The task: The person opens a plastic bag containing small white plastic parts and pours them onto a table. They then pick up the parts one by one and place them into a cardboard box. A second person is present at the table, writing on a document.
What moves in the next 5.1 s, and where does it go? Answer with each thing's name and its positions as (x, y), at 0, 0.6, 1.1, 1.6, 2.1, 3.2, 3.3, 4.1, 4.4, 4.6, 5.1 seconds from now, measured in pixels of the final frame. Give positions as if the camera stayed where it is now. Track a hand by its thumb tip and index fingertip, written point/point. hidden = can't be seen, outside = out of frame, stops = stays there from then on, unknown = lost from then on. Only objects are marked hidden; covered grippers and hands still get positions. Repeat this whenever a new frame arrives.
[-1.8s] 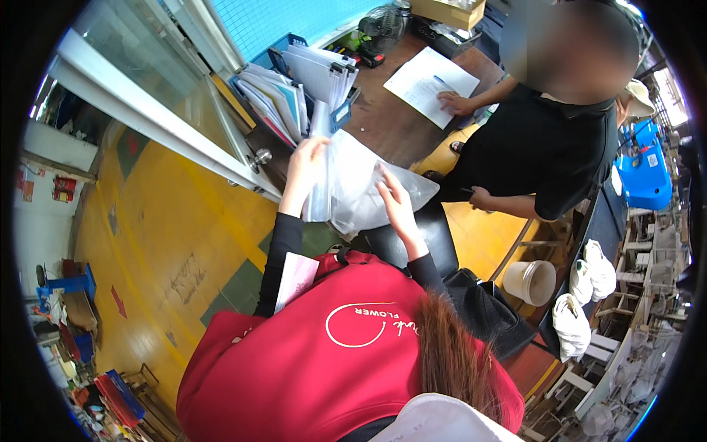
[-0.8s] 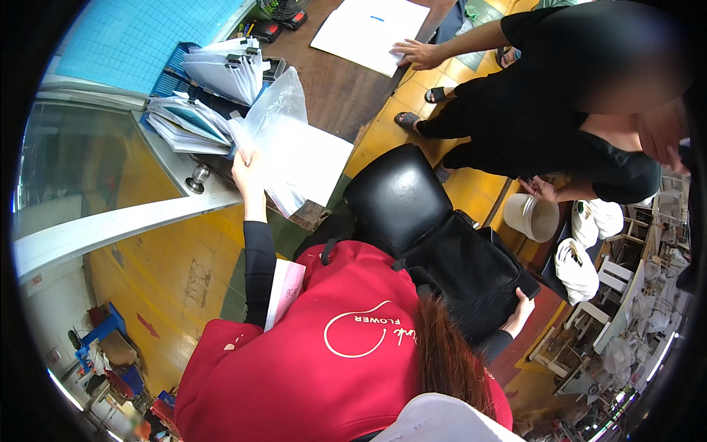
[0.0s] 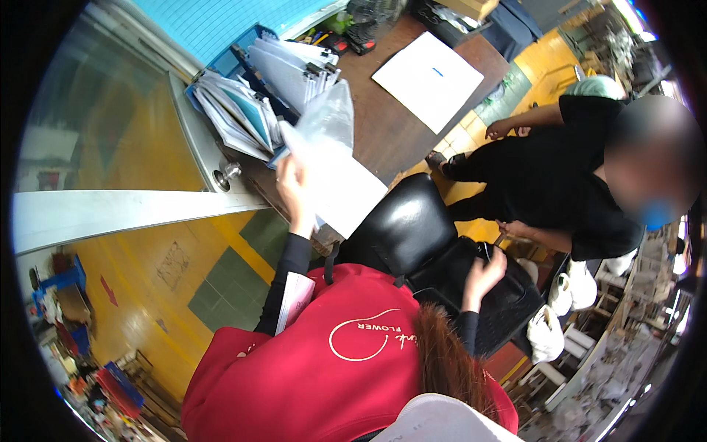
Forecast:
clear zip bag with red writing: (309, 166) (333, 190) (317, 192) (314, 195) (316, 190) (356, 223) stops
plain clear plastic bag: (327, 127) (361, 144) (343, 143) (362, 154) (378, 152) (424, 179) stops
pink notebook: (296, 298) (296, 298) (296, 298) (413, 235) (419, 226) (358, 153) (358, 152) (361, 139) (356, 148) (360, 151) (368, 148)
black office chair: (442, 260) (423, 204) hidden hidden hidden hidden hidden hidden hidden hidden hidden
left hand: (307, 166)/(300, 153) (356, 205)/(347, 182) (340, 195)/(325, 184) (335, 205)/(326, 194) (331, 201)/(323, 191) (371, 189)/(364, 178) (370, 188)/(363, 179) (348, 163)/(350, 158) (340, 184)/(321, 187) (375, 163)/(353, 159) (414, 161)/(410, 150)
right hand: (481, 259)/(498, 249) (411, 162)/(401, 148) (412, 152)/(401, 139) (419, 223)/(403, 234) (428, 217)/(420, 215) (401, 139)/(395, 124) (402, 139)/(396, 122) (410, 111)/(395, 107) (407, 111)/(394, 106) (403, 125)/(395, 108) (407, 111)/(394, 108)

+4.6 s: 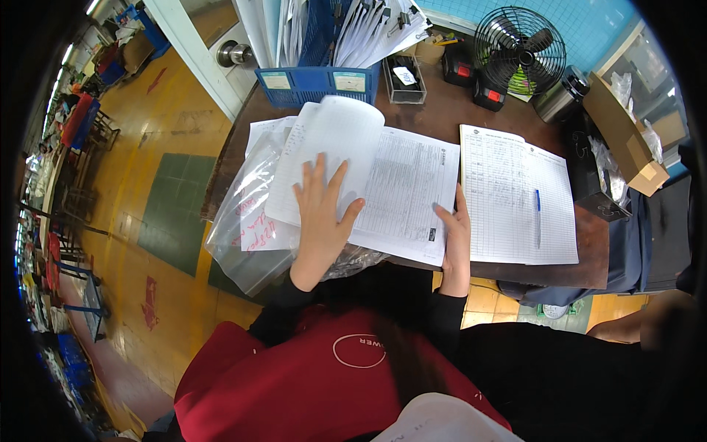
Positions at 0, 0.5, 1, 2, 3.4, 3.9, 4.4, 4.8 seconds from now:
left hand: (350, 199)/(331, 162) (383, 237)/(396, 221) (406, 243)/(392, 187) (396, 227)/(383, 173) (413, 242)/(411, 206) (382, 191)/(355, 145) (388, 175)/(381, 140) (385, 176)/(379, 146)
right hand: (437, 208)/(452, 188) (460, 199)/(452, 189) (435, 208)/(444, 190) (435, 204)/(443, 189) (438, 212)/(447, 191) (436, 208)/(445, 190) (432, 206)/(437, 188) (464, 235)/(488, 223)

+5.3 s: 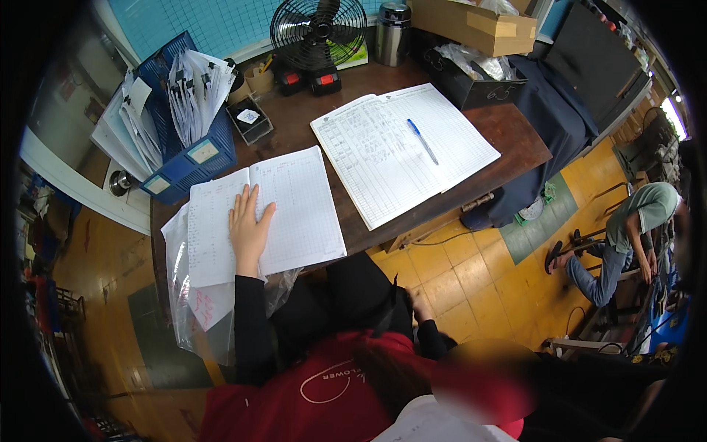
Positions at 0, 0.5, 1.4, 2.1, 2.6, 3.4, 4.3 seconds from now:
left hand: (271, 207)/(254, 186) (269, 214)/(254, 193) (274, 219)/(260, 201) (275, 212)/(263, 195) (279, 220)/(266, 202) (278, 215)/(265, 198) (216, 262)/(201, 255)
right hand: (405, 284)/(411, 291) (404, 298)/(391, 304) (405, 287)/(409, 292) (373, 103)/(375, 86) (338, 79)/(340, 61) (341, 77)/(337, 65) (354, 180)/(345, 174)

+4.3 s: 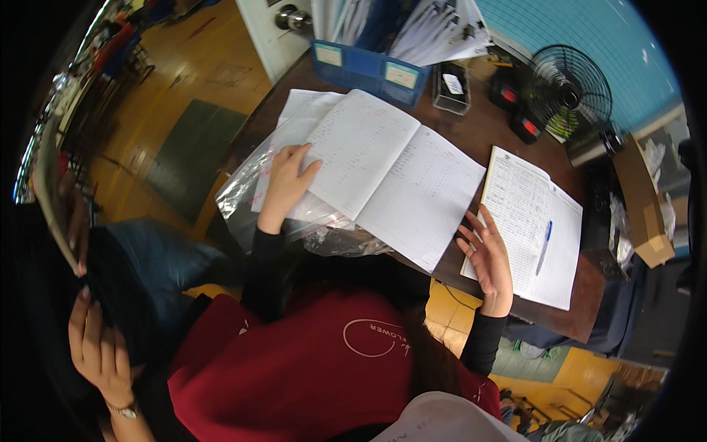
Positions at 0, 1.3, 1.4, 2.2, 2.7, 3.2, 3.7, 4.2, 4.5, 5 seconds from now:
clear zip bag with red writing: (249, 193) (275, 175) (259, 176) (237, 189) stops
plain clear plastic bag: (337, 240) (410, 128) (407, 128) (341, 94) stops
pink notebook: (387, 175) (384, 200) (371, 191) (338, 156) (332, 155) (335, 156) (339, 154) (328, 149) stops
large open ledger: (530, 230) (530, 230) (530, 230) (519, 234) (512, 235) (517, 298) (558, 307) (576, 304) stops
brown cardboard box: (641, 201) (641, 201) (641, 201) (641, 201) (641, 201) (641, 201) (641, 201) (643, 204) (650, 201) (651, 292)
bunch of clear bags of cream parts: (654, 164) (654, 164) (654, 164) (654, 164) (654, 164) (654, 164) (654, 164) (654, 164) (681, 195) hidden
left hand: (317, 164)/(307, 145) (298, 148)/(278, 128) (289, 140)/(271, 121) (363, 182)/(363, 154) (355, 175)/(355, 147) (364, 179)/(364, 153) (387, 198)/(395, 186) (385, 193)/(389, 174) (390, 194)/(390, 176) (403, 190)/(408, 174)
right hand: (486, 226)/(479, 208) (447, 242)/(453, 224) (430, 230)/(438, 211) (560, 290)/(574, 295) (540, 305)/(547, 312) (551, 358)/(550, 358) (598, 339)/(605, 343) (657, 201)/(661, 211) (683, 233)/(678, 242) unknown

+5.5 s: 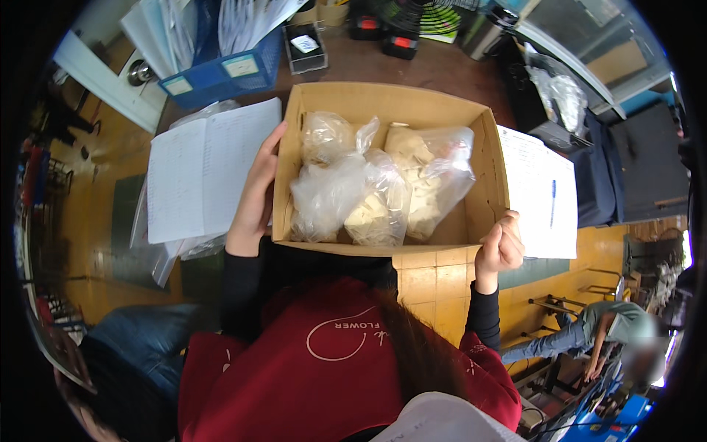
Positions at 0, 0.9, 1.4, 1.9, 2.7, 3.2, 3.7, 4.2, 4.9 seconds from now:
brown cardboard box: (389, 171) (376, 161) (376, 166) (378, 169) (374, 169) (378, 164) (374, 159) (379, 159) (379, 175)
bunch of clear bags of cream parts: (381, 179) (352, 172) (579, 83) (559, 80) (551, 81) (553, 78) (559, 94) stops
small cream plastic part: hidden hidden (371, 126) (371, 126) (371, 126) (371, 126) (375, 127) (384, 134) (393, 149)
left hand: (275, 156)/(282, 124) (268, 164)/(268, 128) (268, 171)/(271, 134) (263, 178)/(264, 144) (260, 173)/(262, 138) (267, 171)/(269, 135) (308, 240)/(293, 193) (323, 237)/(298, 236) (331, 254)/(304, 254)
right hand: (502, 218)/(496, 227) (329, 192)/(317, 149) (636, 52)/(627, 52) (566, 51)/(577, 55) (577, 77)/(583, 72) (572, 63)/(579, 54) (395, 144)/(371, 125) (391, 142)/(384, 133) (400, 154)/(395, 146)

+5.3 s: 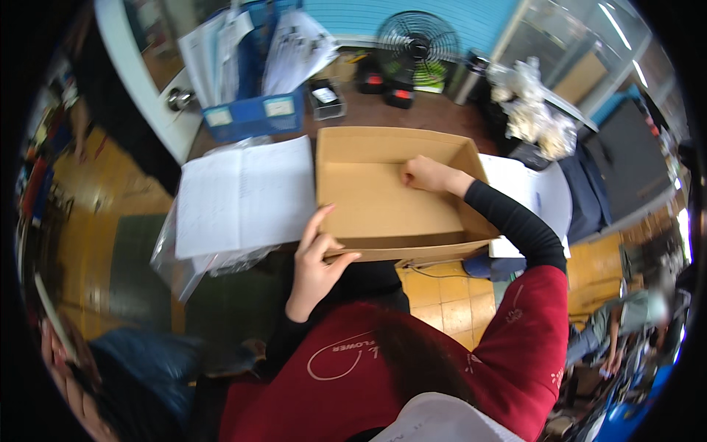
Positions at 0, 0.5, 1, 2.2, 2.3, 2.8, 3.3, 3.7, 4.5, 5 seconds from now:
brown cardboard box: (400, 193) (408, 197) (397, 193) (443, 301) (439, 295) (364, 293) (341, 283) (342, 285) (378, 337) (353, 309)
small cream plastic part: (405, 177) (549, 147) hidden hidden hidden hidden hidden hidden hidden hidden
left hand: (355, 255)/(332, 254) (350, 257)/(327, 257) (346, 258)/(328, 257) (386, 333)/(381, 322) (378, 329)/(371, 319) (290, 300)/(285, 297) (293, 313)/(289, 307) (328, 298)/(325, 294) (331, 346)/(340, 327) (358, 339)/(357, 323)
right hand: (411, 182)/(408, 180) (543, 139)/(543, 139) (520, 141)/(518, 141) (511, 293)/(510, 295) (503, 275)/(503, 277) (430, 276)/(438, 286) (407, 257)/(402, 262) (387, 353)/(391, 353) (398, 384)/(396, 384) (487, 271)/(491, 262)

